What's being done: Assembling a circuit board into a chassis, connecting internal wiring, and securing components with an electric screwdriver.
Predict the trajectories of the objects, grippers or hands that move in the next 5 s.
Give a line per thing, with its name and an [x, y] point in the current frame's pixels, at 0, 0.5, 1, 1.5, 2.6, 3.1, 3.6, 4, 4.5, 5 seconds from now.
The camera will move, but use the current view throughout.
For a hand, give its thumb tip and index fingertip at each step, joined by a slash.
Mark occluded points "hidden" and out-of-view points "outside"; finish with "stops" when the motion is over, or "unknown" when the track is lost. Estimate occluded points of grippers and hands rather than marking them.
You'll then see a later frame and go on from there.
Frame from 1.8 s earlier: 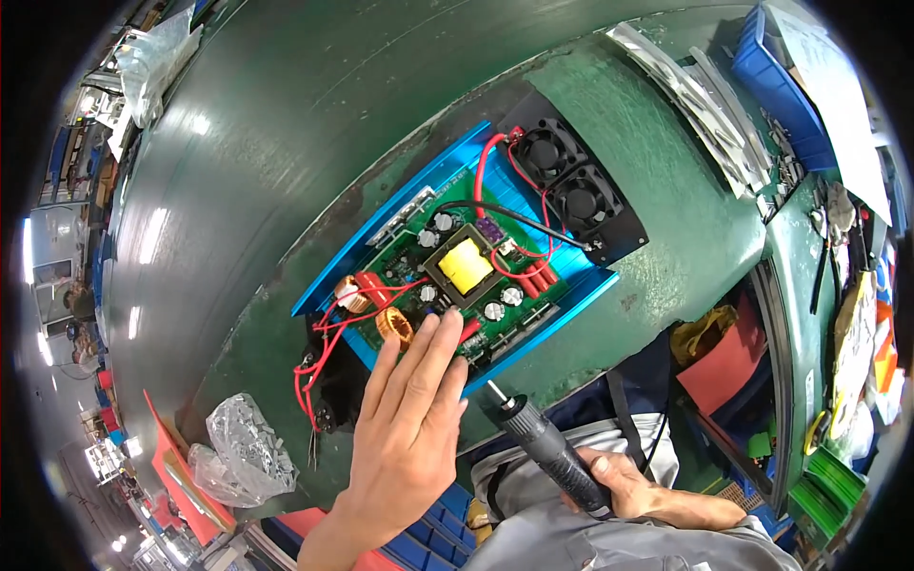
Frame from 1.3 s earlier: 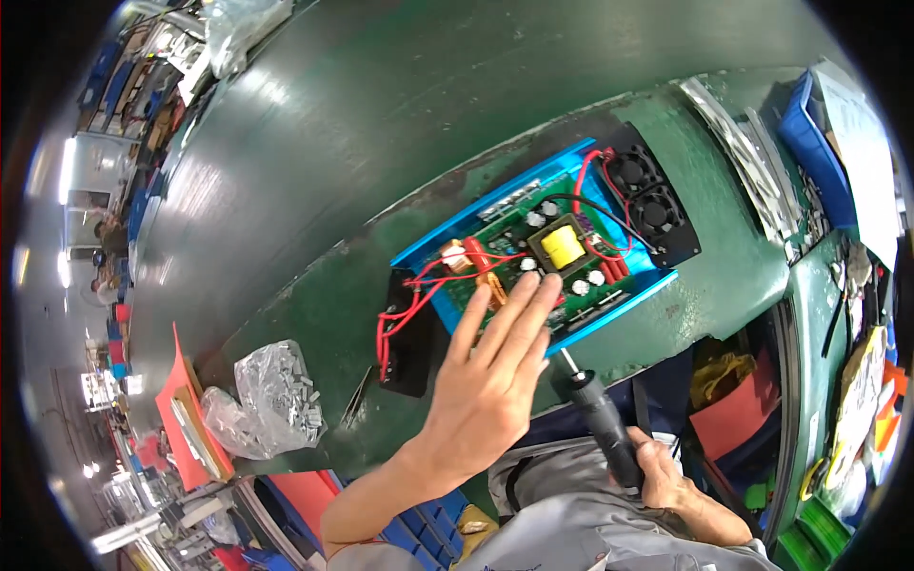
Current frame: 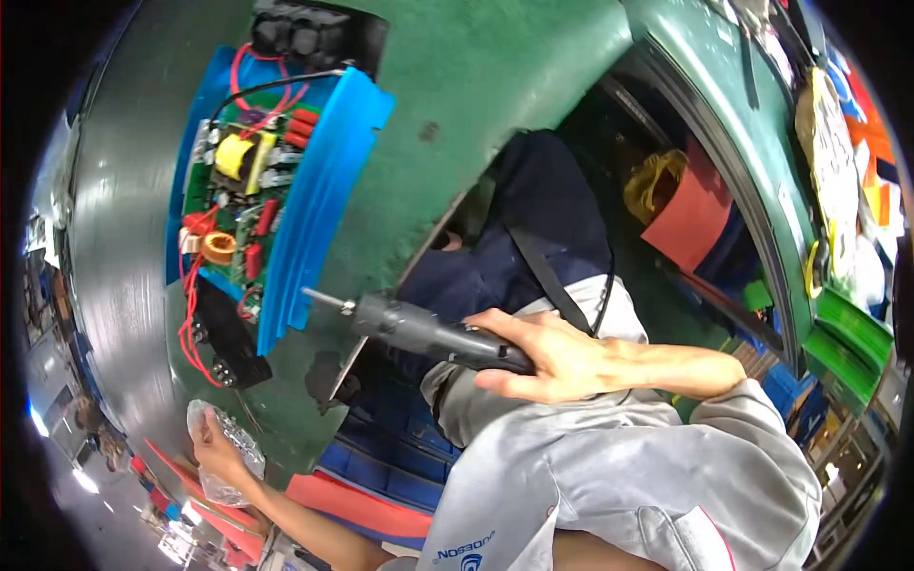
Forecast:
blue chassis with circuit board, fans and wires: [260, 193] [260, 193] [260, 193] [260, 193] [260, 193] [260, 193] [260, 193] [260, 193] [260, 193] [279, 188]
black electric screwdriver: [433, 335] [415, 345] [424, 350] [441, 341] [455, 356] [456, 357] [461, 361] [459, 354] [574, 164] outside
small metal clamp piece: hidden hidden hidden [224, 342] [288, 276] [288, 274] hidden hidden hidden hidden
left hand: [202, 411]/[196, 414] [198, 415]/[194, 420] [198, 423]/[198, 425] [214, 360]/[203, 341] [275, 307]/[266, 290] [271, 313]/[269, 295] [301, 335]/[284, 306] [298, 334]/[284, 301] [221, 301]/[181, 274] [190, 183]/[198, 184]
right hand: [482, 385]/[464, 329] [453, 389]/[443, 337] [463, 322]/[457, 375] [485, 324]/[471, 365] [500, 319]/[461, 399] [501, 320]/[461, 398] [502, 345]/[477, 382] [495, 327]/[449, 410] [588, 246]/[568, 205] [463, 93]/[453, 57]

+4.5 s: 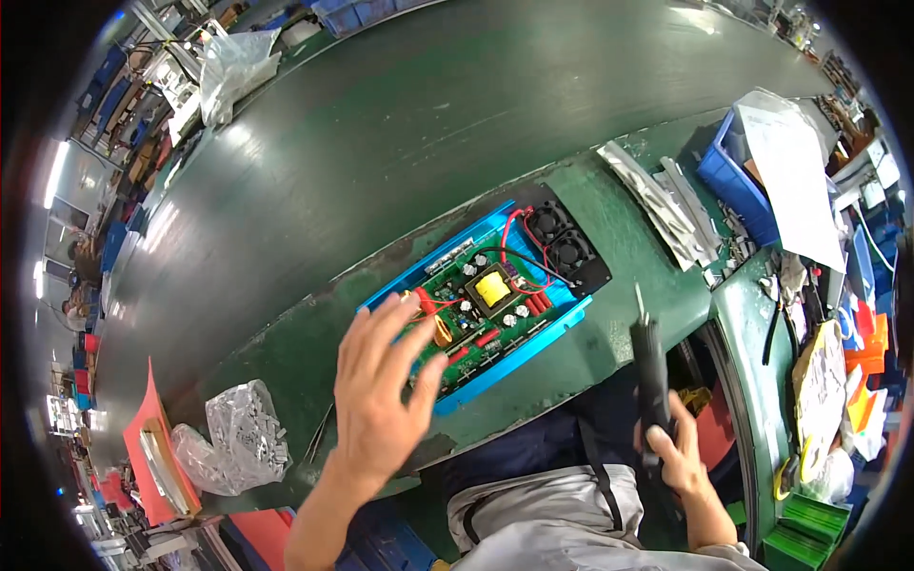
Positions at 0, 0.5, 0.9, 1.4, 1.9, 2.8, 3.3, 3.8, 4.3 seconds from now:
blue chassis with circuit board, fans and wires: [480, 304] [489, 313] [429, 220] [305, 159] stops
black electric screwdriver: [651, 385] [638, 259] [643, 274] stops
left hand: [436, 361]/[426, 324] [432, 260]/[422, 259] [365, 196]/[358, 211] [619, 276]/[622, 261] [689, 410]/[701, 425] [621, 448]/[620, 457] [628, 449]/[627, 460] [628, 416]/[641, 413] [626, 323]/[649, 333]
right hand: [647, 432]/[637, 408] [625, 329]/[632, 309] [606, 344]/[607, 330] [575, 323]/[578, 304] [574, 295]/[572, 284] [567, 291]/[565, 280] [571, 294]/[569, 282] [653, 340]/[653, 327] [759, 524]/[753, 517]

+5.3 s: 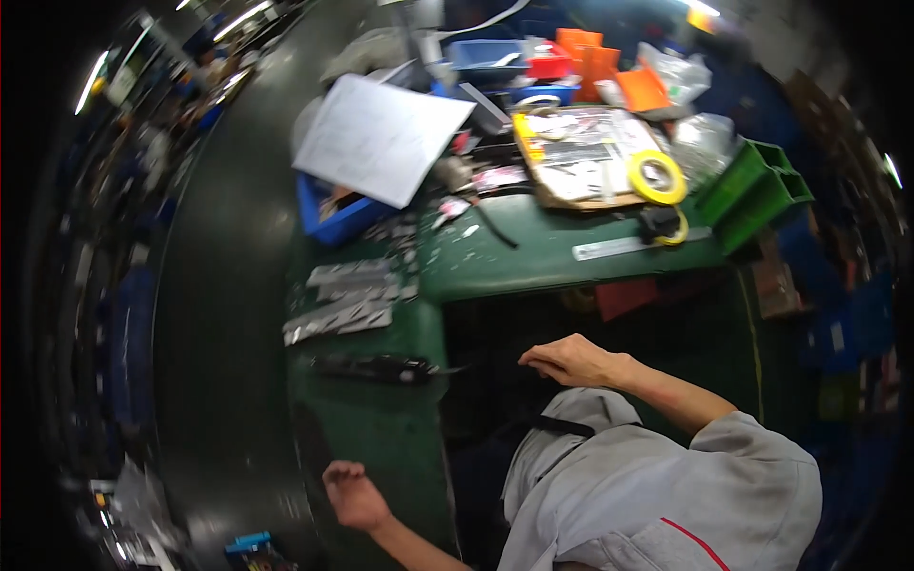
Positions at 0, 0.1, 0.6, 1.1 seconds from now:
left hand: [325, 489]/[329, 470] [328, 494]/[330, 474] [326, 497]/[331, 477] [292, 525]/[288, 512]
right hand: [531, 370]/[521, 364] [516, 383]/[505, 378] [396, 323]/[385, 312] [370, 294]/[355, 284]

